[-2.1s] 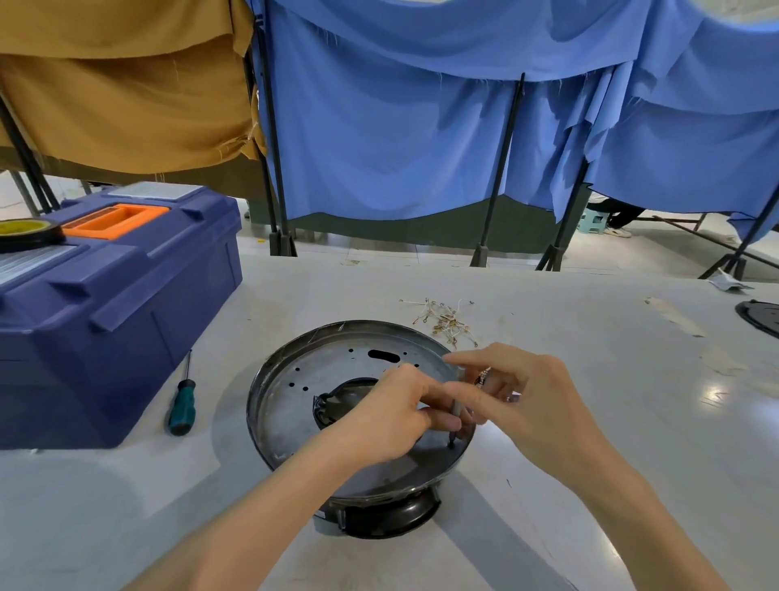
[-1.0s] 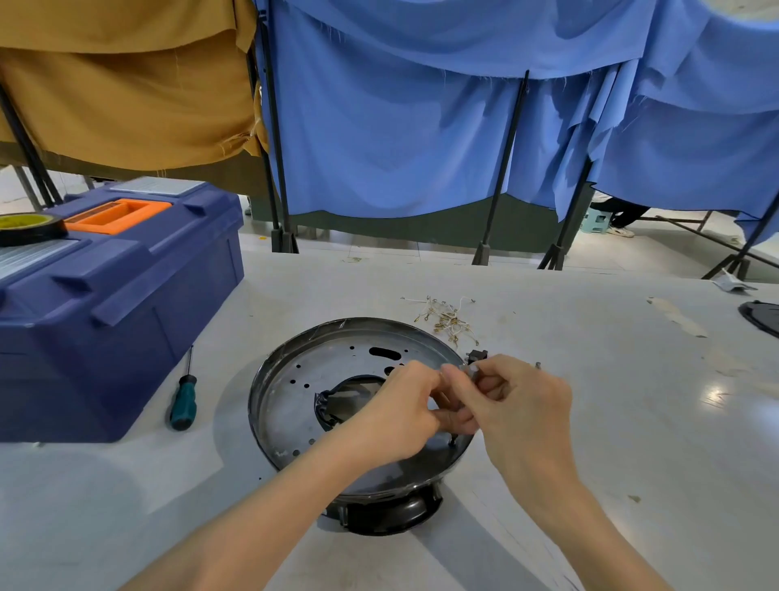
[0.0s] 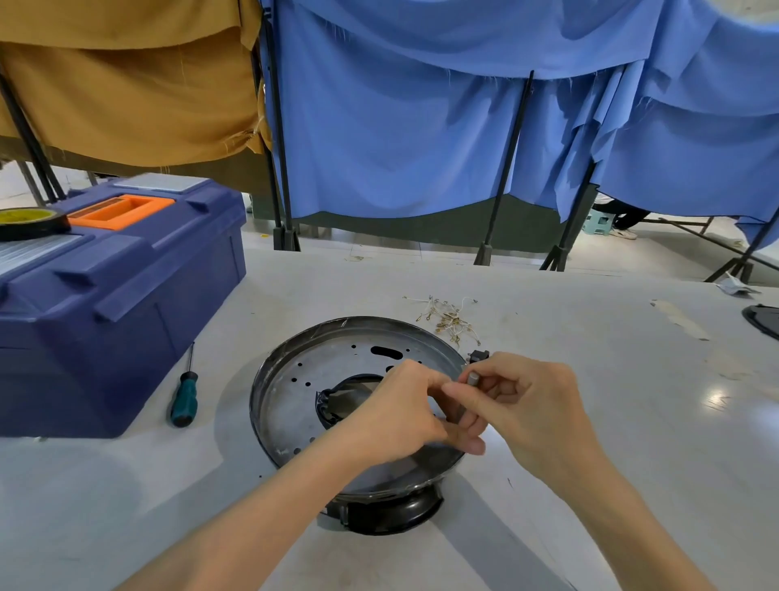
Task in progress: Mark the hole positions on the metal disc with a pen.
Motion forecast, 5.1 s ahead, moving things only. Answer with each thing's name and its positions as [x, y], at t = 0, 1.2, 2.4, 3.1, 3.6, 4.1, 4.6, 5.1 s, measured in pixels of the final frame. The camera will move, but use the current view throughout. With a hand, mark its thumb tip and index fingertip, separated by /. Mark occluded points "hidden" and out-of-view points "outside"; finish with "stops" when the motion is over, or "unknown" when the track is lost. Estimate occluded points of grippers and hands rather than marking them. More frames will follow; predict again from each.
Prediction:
left hand: [481, 443]/[468, 428] [473, 433]/[469, 421] [445, 415]/[458, 411] [469, 434]/[468, 425] [457, 421]/[473, 415] [442, 418]/[466, 422] [444, 422]/[481, 421] [466, 429]/[473, 418]
right hand: [447, 388]/[461, 391] [441, 386]/[463, 387] [427, 393]/[456, 394] [447, 387]/[450, 388] [440, 388]/[447, 377] [429, 381]/[444, 378] [435, 375]/[454, 384] [447, 380]/[473, 393]

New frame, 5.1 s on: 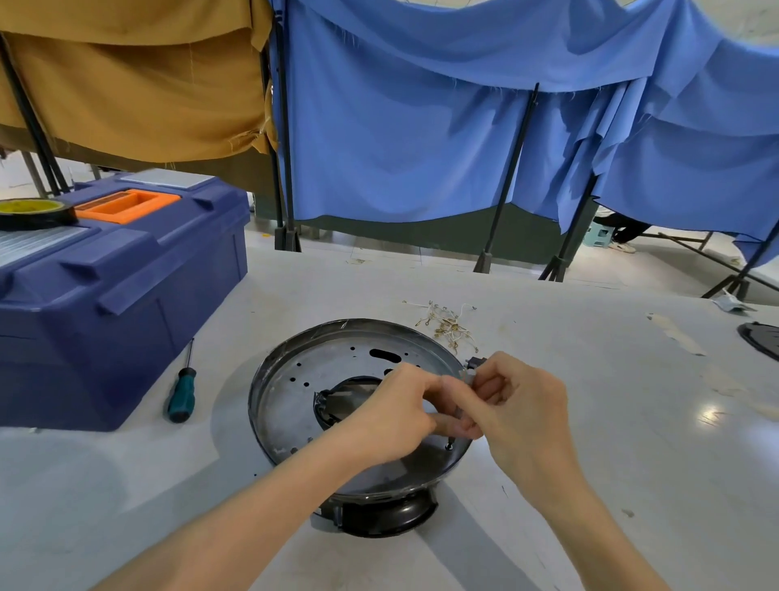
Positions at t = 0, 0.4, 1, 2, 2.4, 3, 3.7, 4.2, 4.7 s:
slim gray pen-like tool: [463, 398] [461, 406] [460, 393] [455, 402] [457, 406] [487, 388] [480, 391] [499, 385] [476, 400]
left hand: [463, 434]/[470, 424] [461, 429]/[464, 426] [460, 437]/[461, 425] [460, 428]/[452, 432] [443, 421]/[448, 431] [442, 436]/[458, 420] [445, 424]/[450, 405] [453, 445]/[456, 418] [456, 457]/[456, 415]
right hand: [446, 385]/[472, 399] [442, 384]/[450, 391] [446, 380]/[456, 396] [444, 385]/[447, 383] [435, 385]/[443, 382] [483, 332]/[489, 362] [476, 402]/[480, 413] [478, 349]/[473, 356] [478, 372]/[466, 381]

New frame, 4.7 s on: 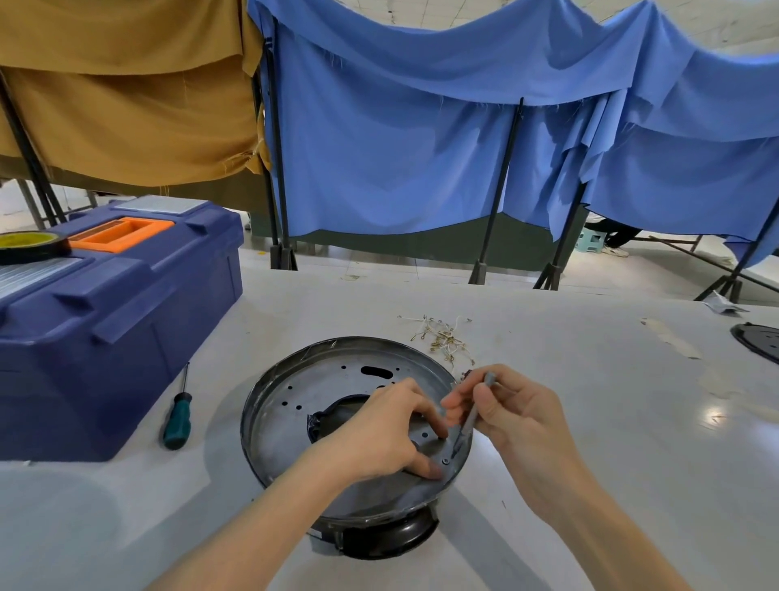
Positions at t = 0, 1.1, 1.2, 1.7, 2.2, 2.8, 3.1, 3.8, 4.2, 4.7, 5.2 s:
slim gray pen-like tool: [471, 416] [459, 433] [464, 423] [458, 419] [450, 420] [445, 421] [447, 420] [453, 420] stops
left hand: [454, 474]/[453, 430] [451, 471]/[445, 429] [461, 462]/[448, 436] [461, 443]/[456, 444] [451, 442]/[445, 439] [449, 438]/[448, 442] [469, 450]/[449, 446] [456, 439]/[447, 440] [443, 443]/[454, 447] [452, 440]/[450, 442] [459, 441]/[453, 441]
right hand: [472, 387]/[460, 396] [445, 414]/[455, 410] [446, 414]/[463, 413] [440, 398]/[440, 366] [431, 397]/[430, 381] [430, 403]/[430, 383] [433, 401]/[443, 395] [436, 395]/[454, 397] [447, 407]/[435, 391] [436, 405]/[431, 379] [440, 395]/[448, 390]

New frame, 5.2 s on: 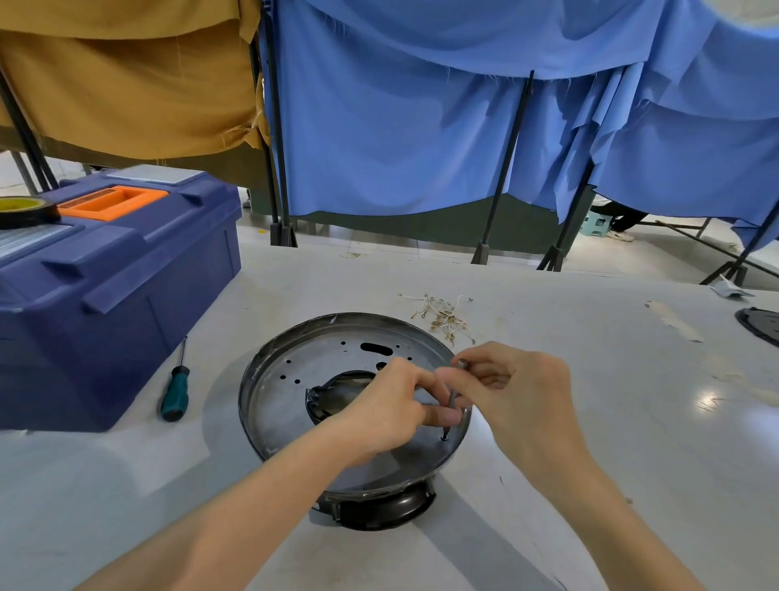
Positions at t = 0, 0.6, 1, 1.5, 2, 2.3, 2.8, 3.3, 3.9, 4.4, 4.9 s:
round perforated metal disc with black housing: [354, 403] [355, 403] [355, 403] [354, 404] [355, 403] [355, 403] [358, 403] [361, 410] [355, 437] [356, 446] [357, 447]
slim gray pen-like tool: [453, 398] [449, 398] [457, 392] [456, 398] [464, 399] [534, 413] [483, 395] [478, 376] [501, 359] [566, 365] [530, 370]
left hand: [458, 417]/[452, 417] [450, 422]/[451, 424] [471, 425]/[459, 413] [458, 418]/[461, 418] [442, 433]/[455, 418] [425, 420]/[447, 410] [415, 402]/[442, 403] [354, 323]/[353, 291] [332, 335]/[342, 331] [324, 343]/[343, 333] [323, 344]/[342, 329]
right hand: [440, 371]/[449, 366] [431, 384]/[437, 367] [442, 388]/[447, 386] [453, 387]/[451, 385] [458, 371]/[467, 381] [500, 365]/[494, 375] [468, 403]/[464, 417] [457, 373]/[453, 369] [466, 348]/[470, 368] [536, 361]/[557, 352] [530, 366]/[532, 367]

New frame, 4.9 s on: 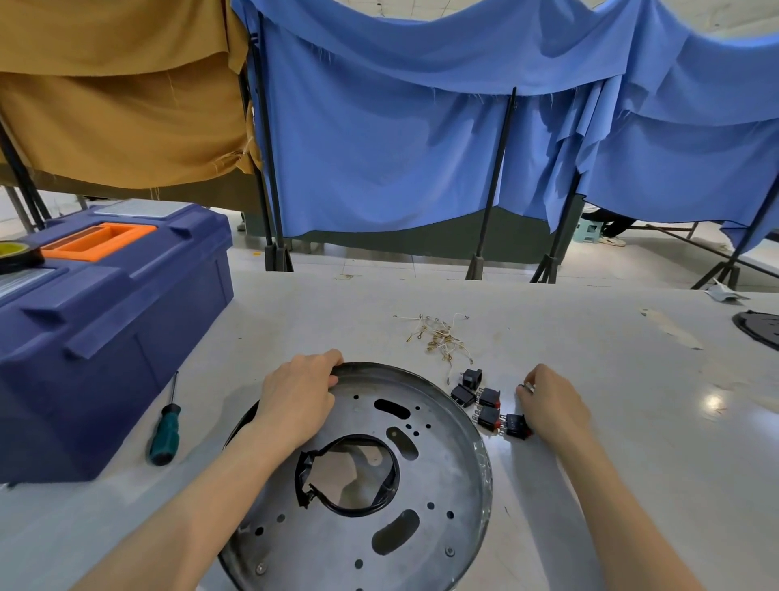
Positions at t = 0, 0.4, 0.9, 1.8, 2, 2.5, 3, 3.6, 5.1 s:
slim gray pen-like tool: [529, 389] [538, 391] [543, 392] hidden hidden [468, 369] [466, 400] hidden hidden
small silver screw: [520, 401] [520, 401] [520, 401] [516, 393] [530, 369] [420, 384] hidden hidden hidden
left hand: [316, 373]/[336, 357] [314, 375]/[336, 357] [317, 371]/[335, 357] [317, 373]/[336, 355] [325, 376]/[343, 360] [423, 383]/[431, 383] [415, 394]/[422, 398] [404, 398]/[412, 407] [420, 401]/[421, 409]
right hand: [530, 385]/[532, 385] [522, 386]/[521, 390] [519, 394]/[534, 403] [519, 396]/[543, 402] [530, 366]/[537, 383] [426, 370]/[428, 382] [445, 421]/[441, 424] [445, 421]/[450, 430] [451, 422]/[463, 424]

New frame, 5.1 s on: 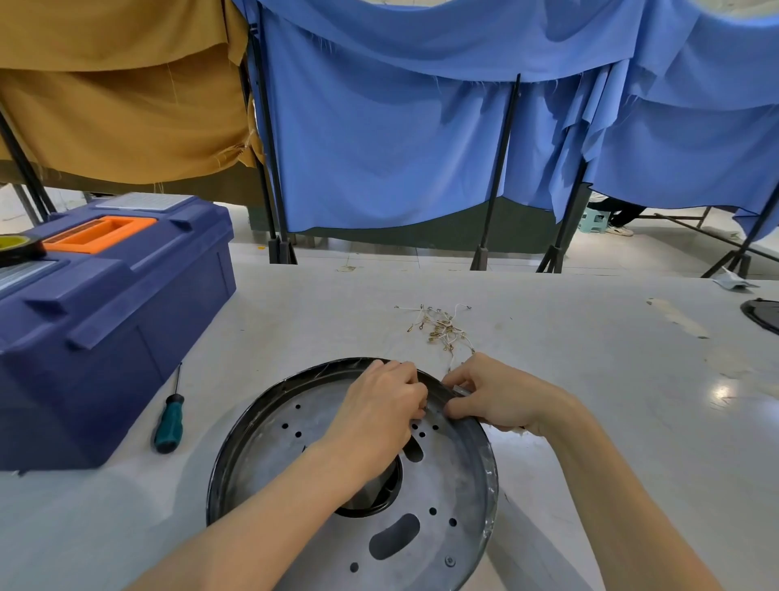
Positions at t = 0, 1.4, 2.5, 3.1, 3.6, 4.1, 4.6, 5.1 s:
round perforated metal disc with black housing: [353, 480] [335, 476] [332, 440] [331, 415] stops
slim gray pen-like tool: hidden [520, 461] [457, 383] hidden hidden hidden [513, 377] [501, 373]
small silver screw: hidden hidden hidden hidden [529, 406] [526, 408] [461, 373] [449, 381]
left hand: [420, 390]/[421, 398] [396, 383]/[371, 343] [395, 407]/[377, 362] [406, 391]/[420, 368] [407, 400]/[420, 387] [401, 402]/[417, 396] [455, 386]/[463, 365] [448, 379]/[449, 372]
right hand: [451, 410]/[463, 413] [445, 417]/[465, 397] [436, 381]/[436, 385] [487, 367]/[490, 388] [530, 405]/[532, 395] [532, 409]/[525, 409] [459, 374]/[461, 365] [447, 384]/[443, 379]

